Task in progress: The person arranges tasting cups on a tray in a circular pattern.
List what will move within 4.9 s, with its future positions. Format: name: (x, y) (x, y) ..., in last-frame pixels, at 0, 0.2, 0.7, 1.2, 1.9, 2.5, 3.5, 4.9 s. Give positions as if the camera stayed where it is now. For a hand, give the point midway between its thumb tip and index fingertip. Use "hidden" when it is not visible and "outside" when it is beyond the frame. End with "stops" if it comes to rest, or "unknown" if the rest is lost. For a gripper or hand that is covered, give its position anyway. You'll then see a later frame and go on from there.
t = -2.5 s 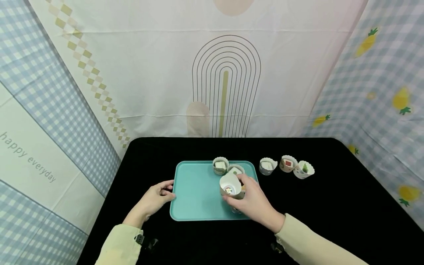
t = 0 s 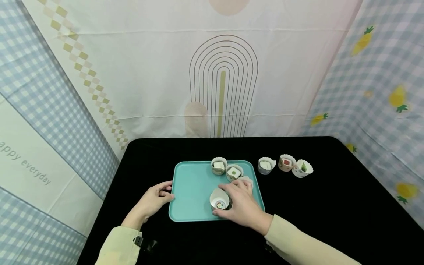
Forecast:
paper cup with green cone piece: (303, 169) (303, 169) (303, 169) (303, 169) (303, 169) (303, 169) (286, 164) (211, 179)
right hand: (217, 198) (225, 192) (254, 187) (289, 176) unknown

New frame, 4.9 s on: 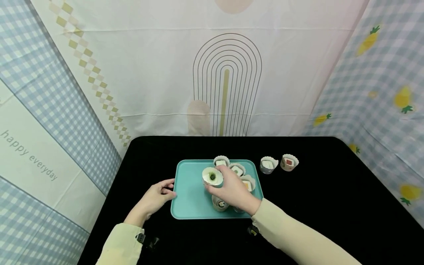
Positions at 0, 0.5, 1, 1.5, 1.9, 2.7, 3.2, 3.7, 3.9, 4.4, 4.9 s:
paper cup with green cone piece: (213, 177) (206, 187) (204, 193) stops
right hand: (210, 178) (204, 188) (204, 195) (205, 199) (206, 192) (276, 156) (297, 155) (292, 161) stops

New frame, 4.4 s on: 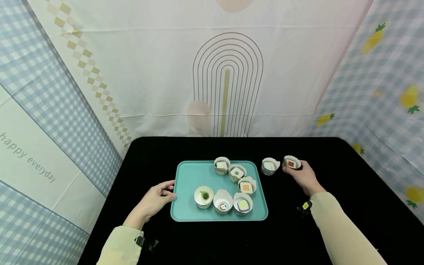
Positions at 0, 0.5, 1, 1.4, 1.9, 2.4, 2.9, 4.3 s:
paper cup with red square piece: (291, 164) (292, 164) (297, 155) (266, 156) (221, 172) (206, 175) (203, 177) (201, 181)
right hand: (290, 164) (292, 163) (296, 155) (264, 156) (221, 172) (206, 174) (204, 176) (210, 166)

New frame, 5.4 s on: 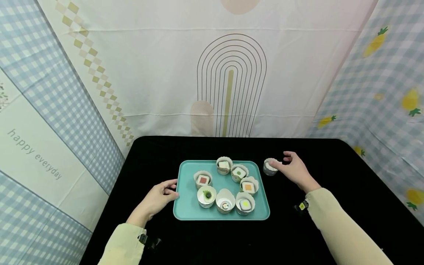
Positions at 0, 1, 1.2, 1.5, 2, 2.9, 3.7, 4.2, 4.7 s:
paper cup with white square piece: (271, 166) (273, 167) (273, 166) (273, 166) (273, 166) (277, 161) (226, 159) (215, 157) (208, 158)
right hand: (279, 156) (272, 166) (272, 167) (272, 167) (272, 167) (276, 159) (226, 159) (212, 156) (206, 157)

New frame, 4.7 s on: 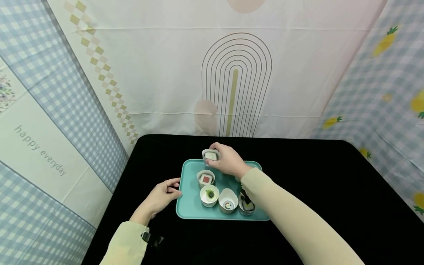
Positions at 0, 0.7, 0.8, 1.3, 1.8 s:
paper cup with white square piece: (211, 157) (210, 165) (210, 166) stops
right hand: (209, 156) (209, 162) (210, 161) (213, 163) (215, 159)

